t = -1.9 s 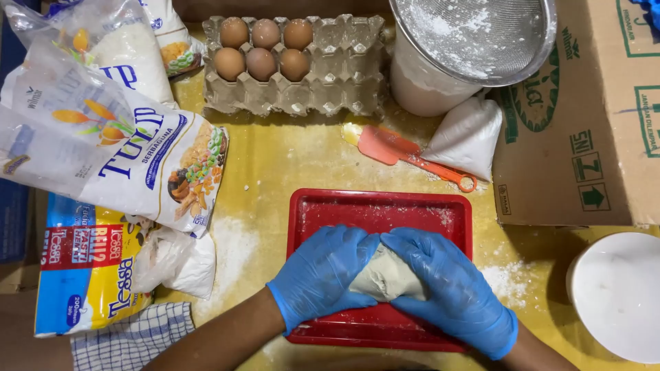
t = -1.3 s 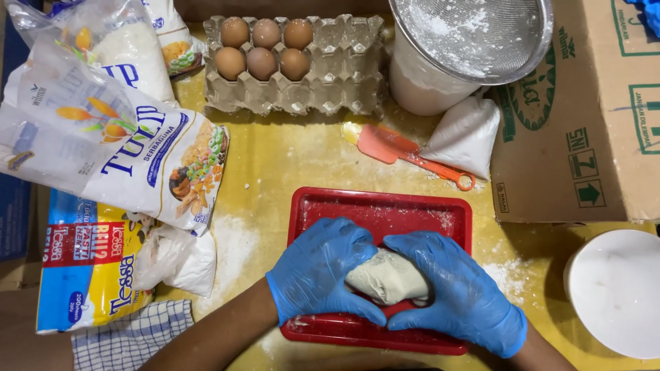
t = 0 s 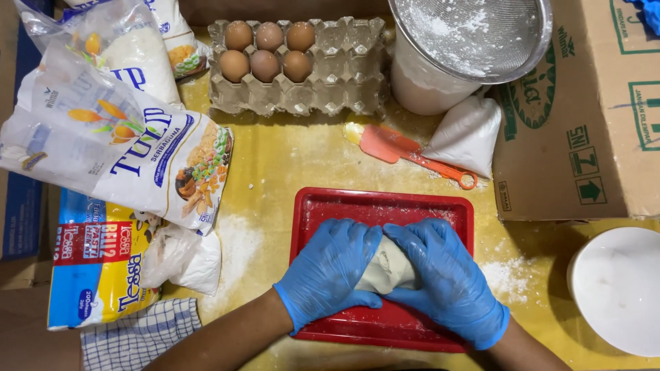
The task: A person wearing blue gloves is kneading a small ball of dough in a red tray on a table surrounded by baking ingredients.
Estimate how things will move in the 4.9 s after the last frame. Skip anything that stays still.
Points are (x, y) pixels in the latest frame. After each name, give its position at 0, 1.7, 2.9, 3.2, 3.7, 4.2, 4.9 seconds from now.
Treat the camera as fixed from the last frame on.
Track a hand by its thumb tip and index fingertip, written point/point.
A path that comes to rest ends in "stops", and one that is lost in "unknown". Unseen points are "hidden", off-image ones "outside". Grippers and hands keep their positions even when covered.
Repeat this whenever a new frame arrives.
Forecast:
ball of white dough: (385, 266) (422, 283) (390, 273) (393, 276) (398, 283) (393, 277) (385, 269)
left hand: (381, 310)/(374, 236) (438, 325)/(391, 230) (391, 266)/(384, 246) (369, 259)/(368, 265) (374, 286)/(364, 277) (403, 310)/(379, 276) (395, 328)/(388, 235)
right hand: (375, 286)/(387, 228) (468, 249)/(412, 243) (395, 288)/(399, 246) (408, 271)/(405, 266) (411, 293)/(415, 282) (410, 308)/(402, 268) (400, 295)/(400, 248)

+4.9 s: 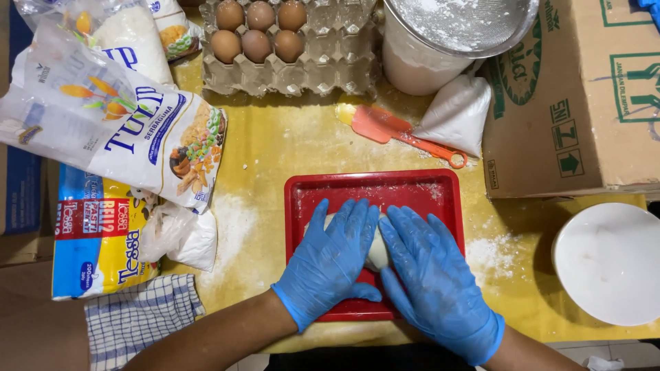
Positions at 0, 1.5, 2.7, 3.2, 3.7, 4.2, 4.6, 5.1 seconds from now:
ball of white dough: (371, 244) (400, 256) (379, 244) stops
left hand: (382, 301)/(374, 212) (352, 241)/(360, 178) (396, 262)/(374, 222) (361, 241)/(359, 253) (372, 266)/(346, 255) (390, 278)/(368, 217) (383, 249)/(364, 235) (382, 248)/(370, 228)
right hand: (384, 269)/(384, 223) (435, 218)/(380, 231) (374, 268)/(391, 217) (378, 264)/(380, 242) (377, 268)/(388, 256) (370, 303)/(385, 206) (372, 275)/(381, 227) (377, 284)/(384, 215)

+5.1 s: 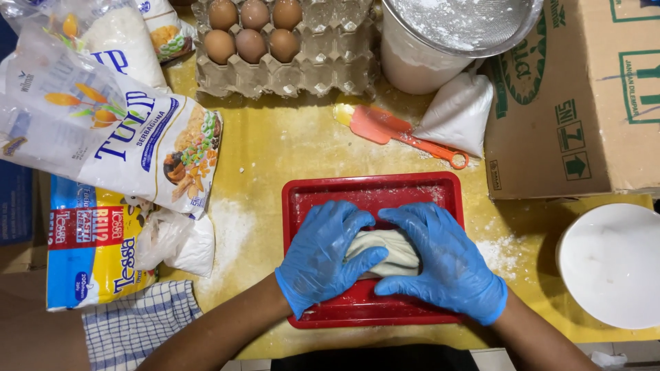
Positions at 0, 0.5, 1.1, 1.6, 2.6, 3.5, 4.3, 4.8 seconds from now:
ball of white dough: (382, 254) (384, 250) (378, 247) (379, 245) (390, 236) (409, 287) (365, 253) (379, 255)
left hand: (383, 253)/(370, 231) (381, 288)/(373, 224) (375, 263)/(370, 242) (382, 268)/(378, 210) (387, 255)/(382, 222) (383, 325)/(418, 302) (376, 300)/(356, 208) (382, 255)/(369, 247)
right hand: (378, 289)/(384, 218) (368, 284)/(383, 216) (368, 264)/(382, 240) (390, 269)/(381, 222) (390, 252)/(389, 219) (383, 253)/(356, 257) (366, 301)/(376, 222) (376, 271)/(380, 236)

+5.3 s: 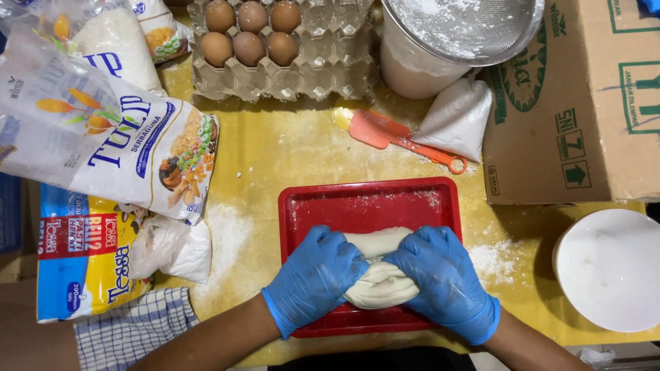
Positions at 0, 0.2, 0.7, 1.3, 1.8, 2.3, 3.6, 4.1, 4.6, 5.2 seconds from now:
ball of white dough: (379, 268) (379, 267) (379, 264) (380, 257) (379, 259) (379, 256) (419, 299) (375, 277) (373, 265) (380, 260)
left hand: (350, 256)/(348, 272) (345, 262)/(342, 275) (375, 317)/(362, 245) (389, 271)/(363, 251) (383, 264)/(365, 244) (379, 299)/(371, 216) (416, 338)/(396, 284) (322, 247)/(340, 204) (386, 280)/(373, 244) (361, 248)/(363, 254)
right hand: (385, 264)/(394, 272) (386, 265)/(396, 271) (384, 308)/(396, 236) (364, 285)/(381, 241) (372, 290)/(381, 229) (389, 289)/(374, 219) (387, 188)/(343, 187) (365, 327)/(399, 243) (370, 284)/(383, 230) (388, 265)/(382, 246)

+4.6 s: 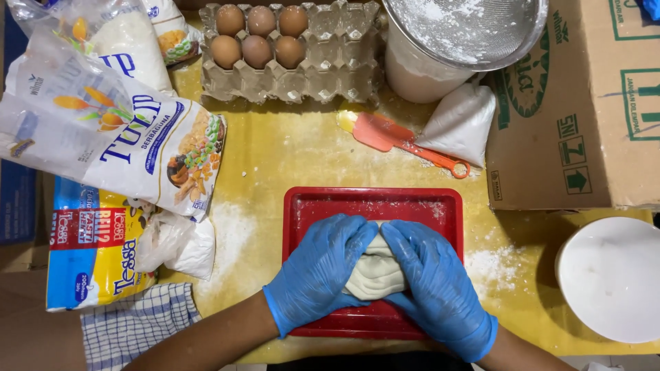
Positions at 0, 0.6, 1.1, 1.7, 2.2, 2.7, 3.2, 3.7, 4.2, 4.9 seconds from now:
left hand: (387, 281)/(375, 244) (363, 248)/(365, 254) (345, 248)/(342, 269) (372, 319)/(343, 265) (395, 296)/(362, 246) (379, 257)/(360, 256) (376, 274)/(368, 227) (374, 303)/(366, 225) (366, 263)/(358, 255) (375, 291)/(376, 252)
right hand: (371, 284)/(385, 230) (390, 266)/(384, 247) (393, 261)/(398, 268) (381, 301)/(400, 257) (365, 316)/(378, 222) (369, 283)/(377, 247) (379, 278)/(383, 236) (368, 286)/(372, 222) (375, 259)/(378, 249) (380, 291)/(381, 253)

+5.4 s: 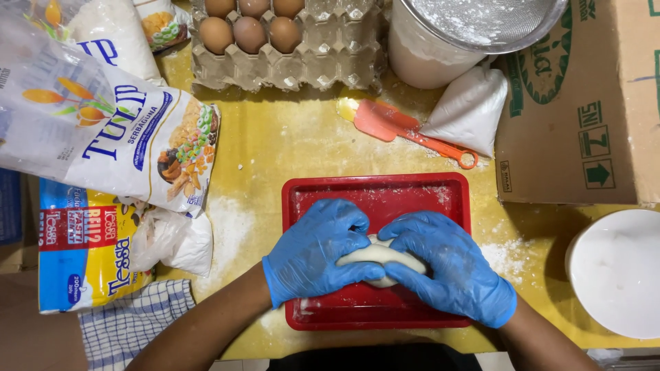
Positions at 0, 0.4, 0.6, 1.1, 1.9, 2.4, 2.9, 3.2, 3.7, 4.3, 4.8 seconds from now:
ball of white dough: (379, 259) (380, 257) (379, 261) (373, 250) (410, 309) (396, 290) (397, 268) (381, 276) (385, 269) (385, 262) (384, 261)
left hand: (383, 271)/(364, 252) (377, 243)/(371, 229) (373, 240)/(373, 238) (385, 288)/(373, 232) (387, 354)/(378, 286) (336, 334)/(373, 238) (307, 264)/(332, 207) (377, 324)/(376, 235) (385, 283)/(368, 260) (373, 295)/(362, 252) (381, 283)/(373, 229)
right hand: (390, 266)/(382, 246) (395, 245)/(385, 223) (393, 240)/(386, 230) (388, 287)/(384, 225) (485, 336)/(390, 209) (396, 323)/(384, 243) (414, 293)/(431, 239) (381, 314)/(388, 246) (385, 294)/(388, 255) (393, 300)/(396, 247) (397, 276)/(389, 248)

